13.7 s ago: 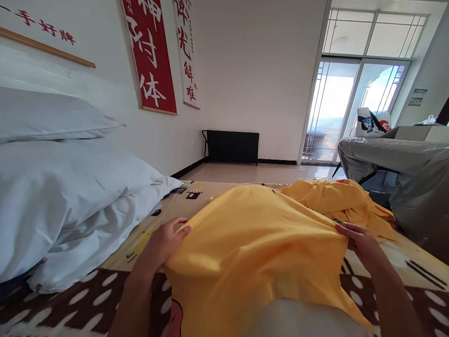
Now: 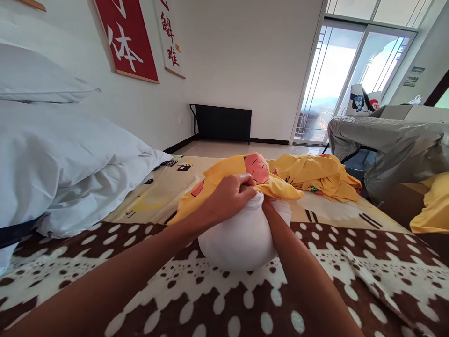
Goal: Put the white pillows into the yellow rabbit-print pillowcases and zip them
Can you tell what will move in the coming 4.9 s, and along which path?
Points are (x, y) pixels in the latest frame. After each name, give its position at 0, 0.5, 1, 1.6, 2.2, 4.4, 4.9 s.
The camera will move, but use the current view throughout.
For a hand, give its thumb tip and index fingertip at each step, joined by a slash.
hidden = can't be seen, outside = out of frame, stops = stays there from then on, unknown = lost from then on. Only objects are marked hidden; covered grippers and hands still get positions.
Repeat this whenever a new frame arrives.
yellow rabbit-print pillowcase: (239, 172) (233, 173) (237, 155) (231, 165) (247, 163) (309, 156) (313, 150)
white pillow: (242, 232) (243, 233) (238, 203) (239, 213) (244, 205) (319, 207) (301, 192)
left hand: (256, 192)/(254, 195) (236, 199)/(242, 198) (241, 171)/(239, 172) (228, 183)/(237, 180) (214, 176)/(218, 171) (329, 191)/(324, 191) (261, 157)/(272, 146)

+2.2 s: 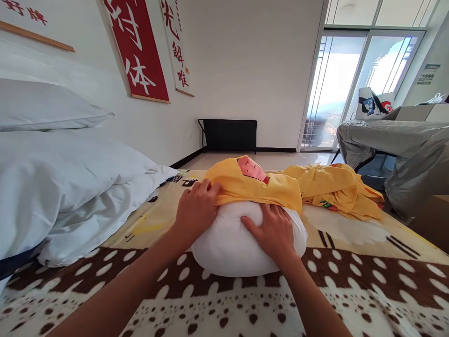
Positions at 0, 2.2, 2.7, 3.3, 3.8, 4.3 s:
yellow rabbit-print pillowcase: (249, 183) (319, 176) (324, 168) (172, 217) (139, 237) (128, 258)
white pillow: (246, 234) (337, 243) (312, 220) (237, 233) (256, 261) (261, 277)
left hand: (211, 200)/(217, 193) (350, 224)/(343, 222) (262, 178)/(275, 165) (198, 205)/(216, 199) (188, 299)/(227, 278) outside
right hand: (246, 217)/(257, 203) (284, 203)/(285, 195) (313, 202)/(311, 203) (274, 209)/(271, 197) (286, 207)/(286, 204) (287, 212)/(286, 203)

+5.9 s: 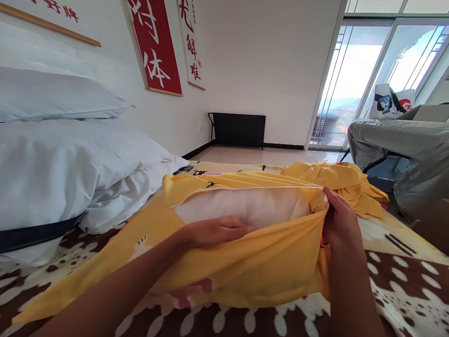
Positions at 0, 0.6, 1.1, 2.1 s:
yellow rabbit-print pillowcase: (217, 257) (236, 243) (273, 150) (249, 200)
white pillow: (239, 208) (261, 199) (266, 206) (246, 243)
left hand: (248, 236)/(244, 251) (232, 188)/(218, 202) (230, 225)/(231, 231) (156, 139)/(149, 131)
right hand: (324, 188)/(317, 194) (287, 196)/(292, 208) (332, 205)/(331, 207) (328, 226)/(324, 228)

